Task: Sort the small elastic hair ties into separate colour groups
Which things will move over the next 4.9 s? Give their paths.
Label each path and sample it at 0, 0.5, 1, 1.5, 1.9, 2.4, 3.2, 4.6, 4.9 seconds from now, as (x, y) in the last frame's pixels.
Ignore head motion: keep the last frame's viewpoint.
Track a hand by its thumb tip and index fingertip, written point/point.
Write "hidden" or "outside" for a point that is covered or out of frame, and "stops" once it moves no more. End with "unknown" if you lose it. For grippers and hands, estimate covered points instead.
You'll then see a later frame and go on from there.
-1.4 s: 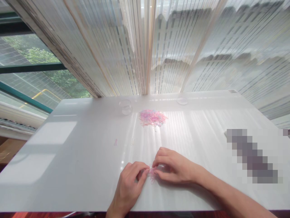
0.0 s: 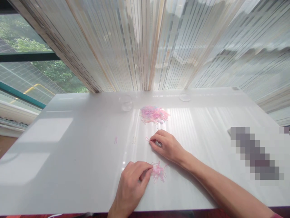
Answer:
right hand: (151, 141)/(150, 143) (153, 139)/(147, 136) (149, 143)/(145, 141) (152, 143)/(148, 142) (156, 150)/(153, 150) (156, 170)/(154, 169) (156, 170)/(155, 170) (157, 164)/(153, 165) (158, 160)/(156, 162)

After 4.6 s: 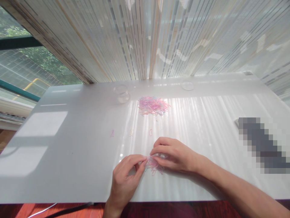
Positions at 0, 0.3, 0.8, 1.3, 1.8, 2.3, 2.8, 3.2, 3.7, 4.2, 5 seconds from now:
pink hair tie: hidden (152, 154) (153, 133) stops
right hand: (155, 158)/(151, 158) (155, 154)/(153, 155) (157, 134)/(155, 136) (157, 133)/(155, 135) (157, 133)/(155, 134) (156, 133)/(155, 136) (156, 136)/(154, 136) (155, 133)/(155, 136) (156, 134)/(155, 137) (158, 136)/(156, 139) (165, 160)/(168, 164)

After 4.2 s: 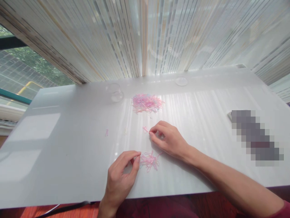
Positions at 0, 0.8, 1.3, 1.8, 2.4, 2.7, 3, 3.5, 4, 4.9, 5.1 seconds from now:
left hand: (136, 158)/(140, 157) (140, 162)/(143, 162) (142, 165)/(146, 161) (151, 164)/(152, 155) (144, 165)/(146, 158) (143, 166)/(145, 161) (148, 163)/(152, 163) (148, 163)/(151, 160) (146, 162)/(150, 162) (146, 162)/(148, 161) (146, 162)/(147, 162)
right hand: (152, 133)/(150, 136) (159, 156)/(162, 160) (160, 160)/(162, 162) (166, 156)/(167, 159) (160, 155)/(156, 155) (156, 159)/(153, 159) (157, 160)/(157, 162) (158, 161)/(160, 163) (159, 161)/(160, 162) (157, 160)/(157, 161) (156, 161)/(154, 159)

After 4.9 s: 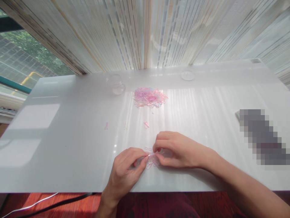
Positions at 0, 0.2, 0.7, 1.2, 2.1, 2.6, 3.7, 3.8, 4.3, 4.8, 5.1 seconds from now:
right hand: (157, 156)/(157, 157) (156, 158)/(154, 155) (156, 157)/(154, 156) (156, 155)/(155, 156) (155, 154)/(155, 156) (155, 153)/(156, 156) (155, 157)/(154, 157) (154, 157)/(153, 157) (154, 159)/(150, 158) (152, 158)/(149, 160) (152, 158)/(151, 160)

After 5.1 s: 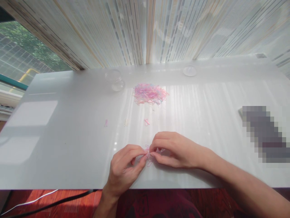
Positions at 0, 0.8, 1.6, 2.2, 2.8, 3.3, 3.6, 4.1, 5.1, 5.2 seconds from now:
pale blue hair tie: hidden hidden (153, 146) (171, 121) (168, 121) (168, 120) (166, 122) (165, 120) stops
right hand: (153, 155)/(152, 158) (154, 156)/(151, 156) (159, 145)/(157, 149) (176, 123)/(177, 125) (172, 124)/(171, 127) (174, 128)/(169, 123) (172, 126)/(166, 124) stops

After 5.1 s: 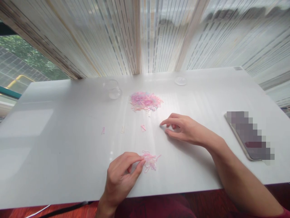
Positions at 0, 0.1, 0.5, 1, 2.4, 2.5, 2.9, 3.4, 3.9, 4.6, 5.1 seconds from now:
left hand: (142, 160)/(143, 162) (142, 160)/(143, 162) (142, 160)/(143, 163) (134, 156)/(136, 157) (137, 147)/(140, 146) (136, 139)/(139, 138) (138, 133)/(141, 133) (139, 133)/(141, 134) (140, 133)/(141, 132) (138, 134)/(140, 132) (135, 134)/(137, 132)
right hand: (167, 131)/(161, 128) (166, 131)/(160, 128) (164, 131)/(160, 129) (151, 153)/(147, 146) (159, 131)/(155, 130) (158, 132)/(155, 131) (158, 133)/(155, 131) (161, 132)/(154, 129) (160, 131)/(156, 129) (162, 131)/(162, 132) (163, 127)/(162, 129)

